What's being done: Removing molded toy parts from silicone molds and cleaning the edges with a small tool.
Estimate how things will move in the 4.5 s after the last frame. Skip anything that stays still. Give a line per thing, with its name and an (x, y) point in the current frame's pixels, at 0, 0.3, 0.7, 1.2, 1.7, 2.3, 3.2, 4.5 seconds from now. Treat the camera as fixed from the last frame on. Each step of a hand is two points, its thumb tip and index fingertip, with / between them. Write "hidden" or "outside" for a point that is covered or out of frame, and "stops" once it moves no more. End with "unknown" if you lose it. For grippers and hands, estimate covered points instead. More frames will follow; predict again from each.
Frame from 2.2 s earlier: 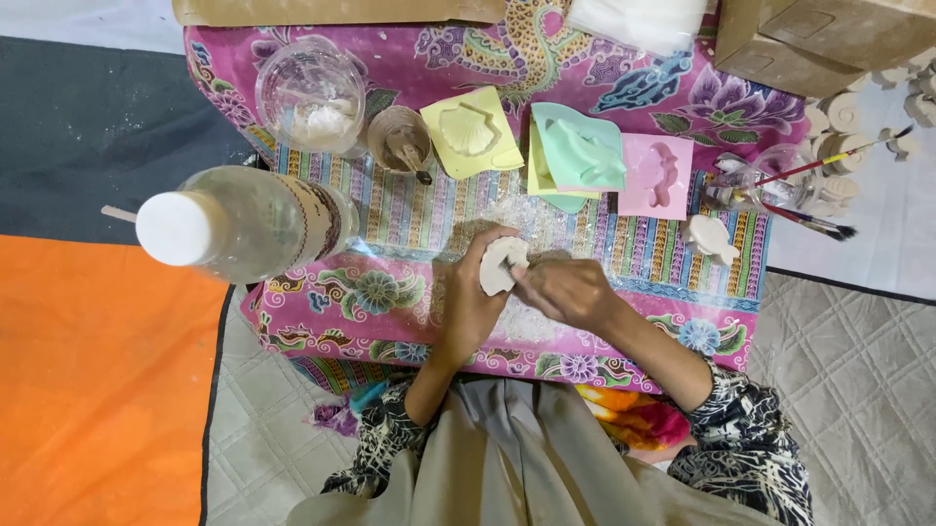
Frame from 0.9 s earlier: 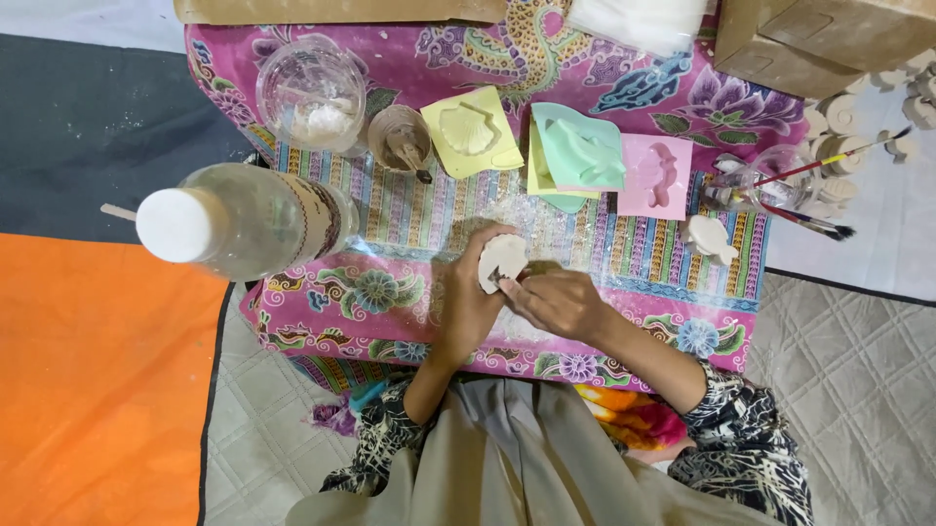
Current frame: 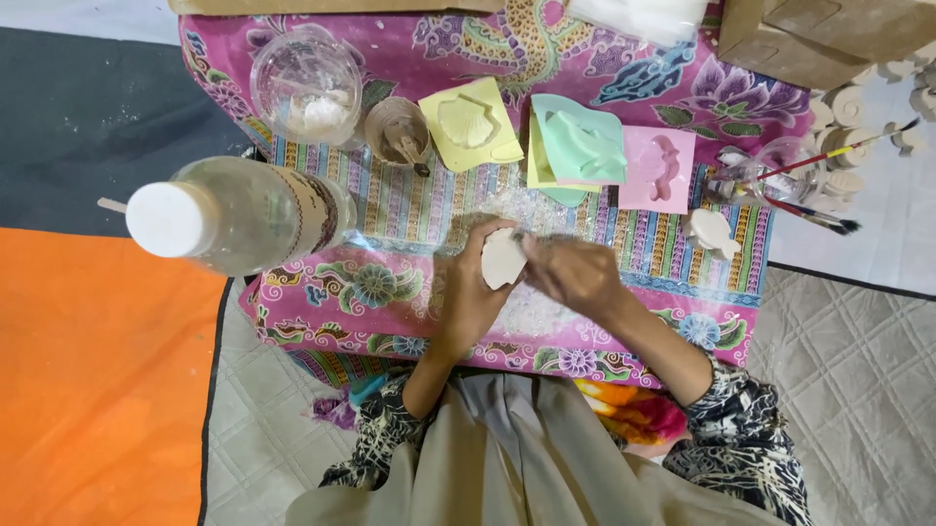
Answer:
small scraping blade tool: (525, 241) (508, 269) (520, 250) (518, 257) (519, 252) (513, 260) (529, 237) (531, 239)
right hand: (526, 250)/(528, 250) (513, 275)/(514, 281) (524, 257)/(524, 248) (529, 273)/(526, 260) (524, 265)/(521, 254) (518, 269)/(523, 263) (534, 250)/(533, 242) (537, 253)/(535, 244)

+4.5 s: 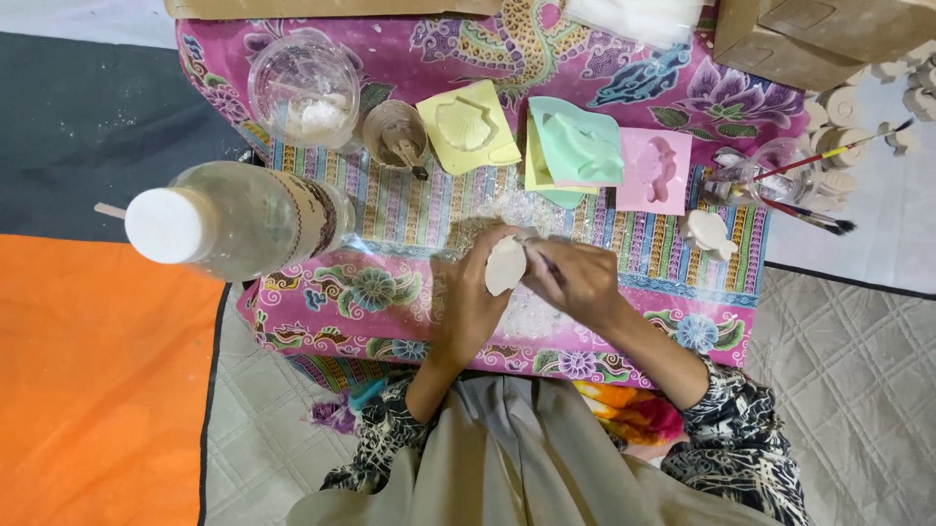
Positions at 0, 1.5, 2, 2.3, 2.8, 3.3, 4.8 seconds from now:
small scraping blade tool: (528, 240) (518, 245) (521, 243) (514, 255) (517, 242) stops
right hand: (533, 253)/(531, 244) (525, 258)/(523, 252) (526, 256)/(525, 249) (515, 262)/(516, 255) (523, 255)/(521, 245) stops

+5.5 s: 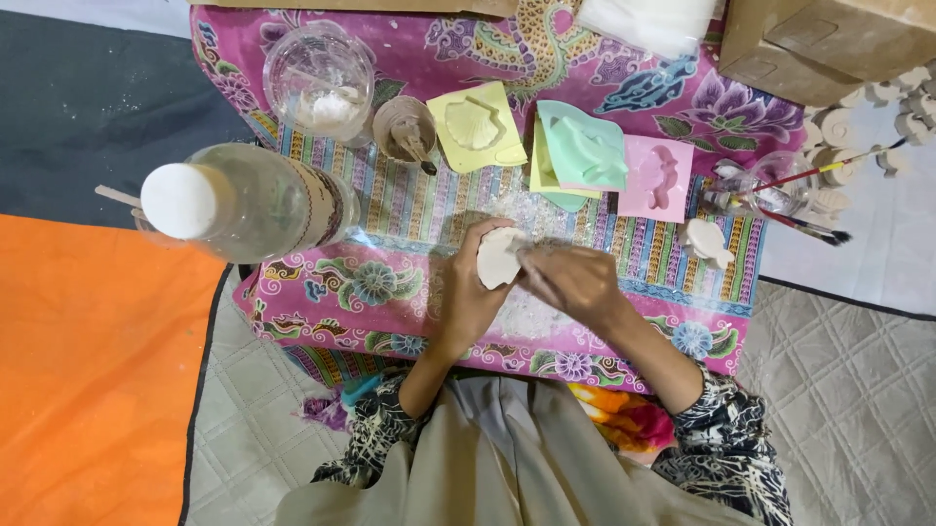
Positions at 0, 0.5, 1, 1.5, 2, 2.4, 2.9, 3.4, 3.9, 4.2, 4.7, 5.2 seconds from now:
white plaster shell piece: (499, 257) (499, 255) (499, 254) (502, 255) (503, 257) (488, 242) (469, 244) (475, 245) stops
small scraping blade tool: (521, 248) (516, 257) (504, 274) (506, 274) (521, 252) (546, 236) (545, 239) (524, 248) (522, 248) (525, 247) (521, 240) (528, 244)
left hand: (523, 270)/(508, 220) (519, 269)/(506, 219) (517, 271)/(504, 220) (519, 271)/(507, 221) (523, 272)/(510, 219) (527, 264)/(480, 206) (512, 250)/(459, 204) (521, 253)/(469, 207) (519, 253)/(472, 207) (515, 250)/(467, 204) stops
right hand: (523, 265)/(520, 253) (515, 275)/(516, 261) (510, 284)/(499, 273) (517, 282)/(507, 272) (528, 265)/(523, 259) (549, 242)/(537, 218) (542, 255)/(550, 219) (526, 265)/(531, 253) (529, 258)/(525, 249) (532, 259)/(519, 240) (539, 253)/(522, 243) (542, 261)/(521, 258)

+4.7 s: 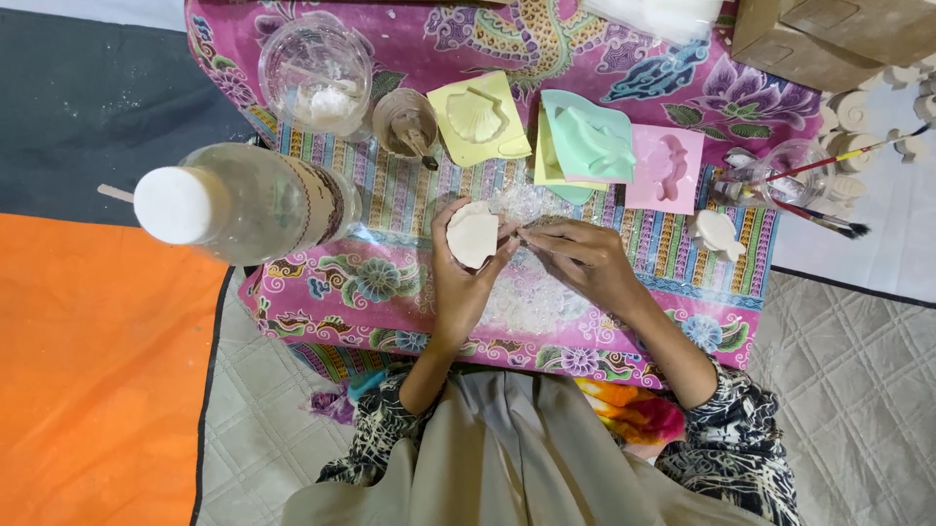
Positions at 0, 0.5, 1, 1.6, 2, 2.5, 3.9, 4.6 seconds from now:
white plaster shell piece: (472, 235) (477, 238) (503, 248) (517, 266) (523, 264) (521, 264) (489, 253) (488, 254)
small scraping blade tool: (519, 234) (527, 238) (552, 223) (565, 225) (567, 238) (561, 240) (539, 243) (533, 257)
left hand: (505, 244)/(457, 198) (508, 247)/(463, 198) (527, 258)/(504, 202) (515, 270)/(536, 225) (512, 266)/(552, 238) (514, 269)/(539, 233) (531, 265)/(467, 220) (522, 262)/(481, 214)
right hand: (538, 247)/(520, 237) (541, 255)/(520, 253) (512, 268)/(541, 178) (525, 249)/(545, 194) (533, 259)/(547, 219) (538, 250)/(543, 228) (542, 251)/(533, 225) (521, 278)/(517, 266)

